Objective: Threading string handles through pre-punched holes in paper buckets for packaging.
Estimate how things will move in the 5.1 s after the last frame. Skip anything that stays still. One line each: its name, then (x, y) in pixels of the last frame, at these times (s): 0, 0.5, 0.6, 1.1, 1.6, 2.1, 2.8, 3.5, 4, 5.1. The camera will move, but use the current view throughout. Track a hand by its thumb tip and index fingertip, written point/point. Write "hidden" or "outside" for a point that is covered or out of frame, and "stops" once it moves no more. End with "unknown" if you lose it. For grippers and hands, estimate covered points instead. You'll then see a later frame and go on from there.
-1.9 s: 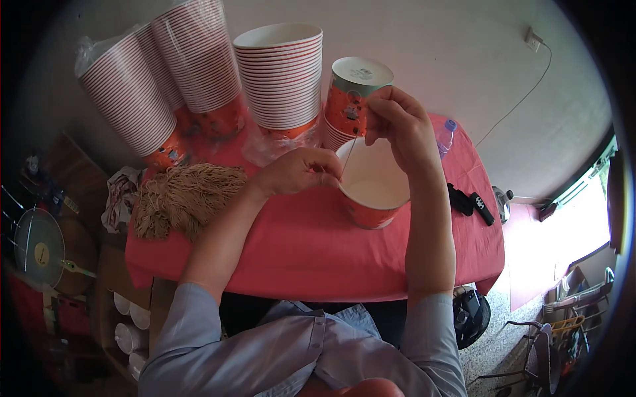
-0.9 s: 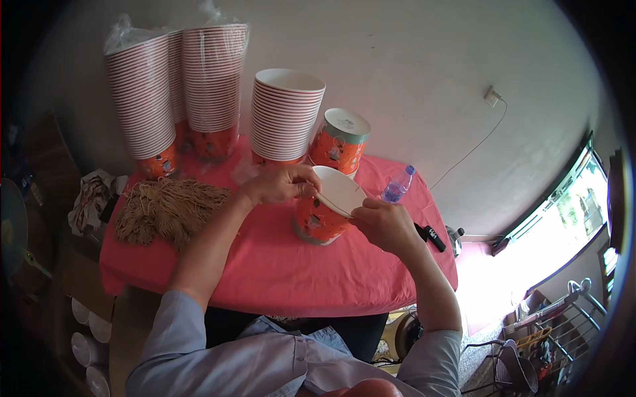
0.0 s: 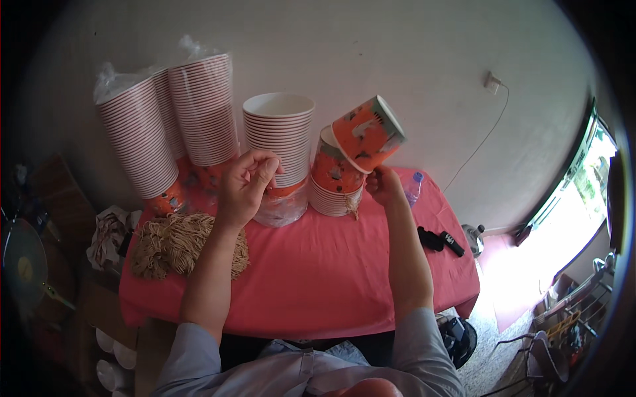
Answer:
orange paper bucket: (369, 134) (356, 132) (351, 132) (347, 137) (339, 154) (340, 158) stops
orange paper bucket: (279, 111) (279, 111) (279, 111) (279, 111) (279, 111) (279, 111) (279, 111) (279, 111) (270, 109) (300, 238)
left hand: (275, 162)/(281, 163) (292, 175)/(294, 175) (290, 175)/(292, 176) (349, 142)/(354, 115) (345, 149)/(346, 140) (341, 162)/(346, 144) (329, 200)/(308, 178) (208, 233)/(205, 230) (259, 139)/(264, 117) (173, 206)/(173, 202)
right hand: (373, 161)/(373, 166) (369, 155)/(369, 162) (367, 155)/(366, 162) (362, 150)/(360, 163) (357, 160)/(356, 172) (355, 163)/(356, 172) (351, 165)/(345, 164) (314, 124)/(310, 117) (297, 114)/(294, 114) (326, 257)/(321, 252)

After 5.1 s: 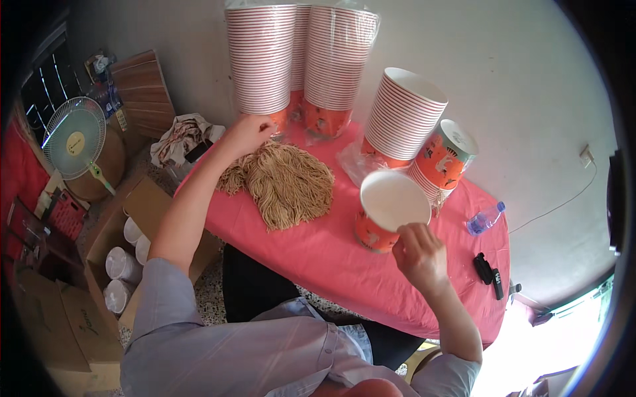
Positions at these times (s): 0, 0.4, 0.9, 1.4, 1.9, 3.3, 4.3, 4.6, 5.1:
tan string handle: hidden hidden (350, 153) (362, 171) (399, 213) (433, 268) (435, 255) (428, 255) (426, 253)
left hand: (272, 131)/(272, 127) (276, 156)/(279, 152) (338, 142)/(340, 141) (343, 162)/(346, 163) (346, 212)/(349, 211) (390, 241)/(398, 230) (425, 200)/(424, 194) (429, 204)/(427, 199) (423, 218)/(411, 211)
right hand: (406, 238)/(406, 231) (405, 244)/(404, 236) (358, 173)/(363, 162) (386, 182)/(376, 186) (451, 216)/(440, 204) (437, 223)/(431, 222) (432, 206)/(431, 195) (426, 206)/(424, 197) (432, 206)/(428, 202)

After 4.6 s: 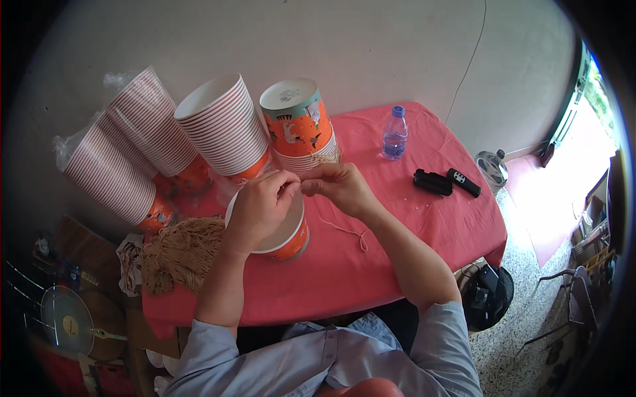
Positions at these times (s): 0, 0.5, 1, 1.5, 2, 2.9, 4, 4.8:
orange paper bucket: (275, 225) (275, 225) (264, 206) (265, 209) (263, 208) (264, 205) (255, 217) (255, 217)
tan string handle: (343, 229) (341, 228) (340, 228) (374, 224) (373, 224) (363, 242) (278, 171) (287, 160)
left hand: (297, 186)/(293, 183) (303, 204)/(291, 204) (282, 207)/(278, 189) (267, 214)/(267, 190) (273, 214)/(274, 190) (287, 200)/(290, 193) (271, 170)/(268, 166) (277, 161)/(283, 169)
right hand: (304, 187)/(299, 178) (309, 183)/(304, 180) (307, 184)/(303, 183) (293, 188)/(288, 190) (294, 187)/(289, 188) (297, 192)/(295, 190) (284, 176)/(284, 175) (296, 145)/(294, 142)

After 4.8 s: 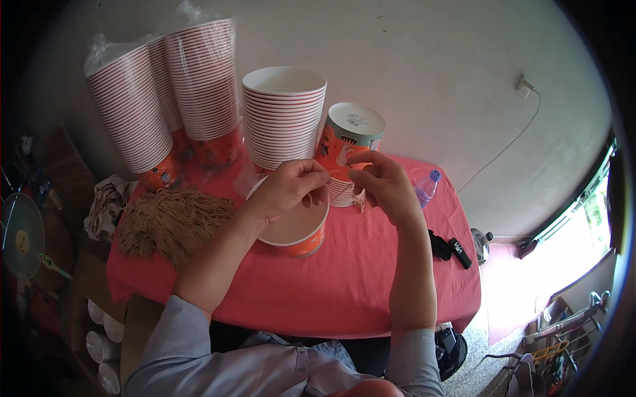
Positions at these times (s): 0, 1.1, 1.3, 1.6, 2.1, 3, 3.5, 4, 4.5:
tan string handle: (339, 181) (330, 191) (330, 194) (332, 189) (329, 195) (334, 187) (332, 187) (331, 190) (332, 195)
left hand: (330, 177)/(330, 187) (334, 177)/(331, 189) (335, 177)/(333, 187) (332, 177)/(332, 170) (330, 173)/(331, 168) (324, 186)/(330, 180) (325, 185)/(324, 180) stops
right hand: (355, 171)/(350, 166) (328, 197)/(341, 195) (331, 198)/(341, 198) (348, 183)/(349, 183) (343, 201)/(333, 196) (340, 179)/(335, 183) (340, 181)/(335, 185) (331, 193)/(332, 198) (334, 187)/(334, 188)

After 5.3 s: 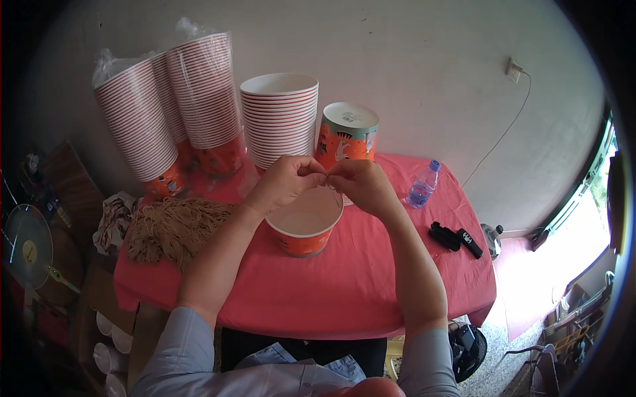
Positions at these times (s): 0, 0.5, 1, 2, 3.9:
right hand: (335, 180)/(333, 177) (330, 180)/(331, 175) (331, 180)/(331, 175) (342, 186)/(344, 184) (353, 182)/(351, 182)

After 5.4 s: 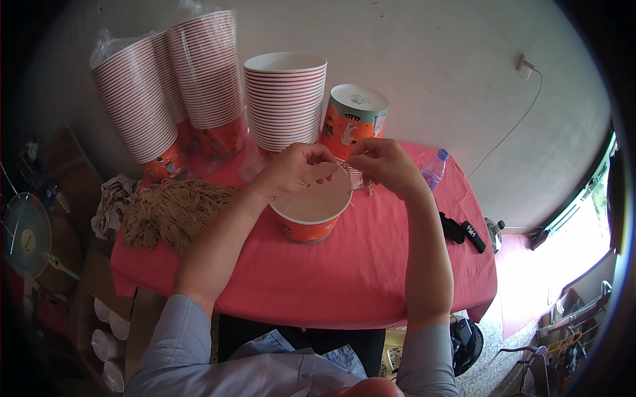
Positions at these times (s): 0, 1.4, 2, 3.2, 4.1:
right hand: (352, 163)/(354, 166) (347, 160)/(352, 169) (350, 161)/(347, 165) (355, 156)/(354, 157) (363, 140)/(361, 141)

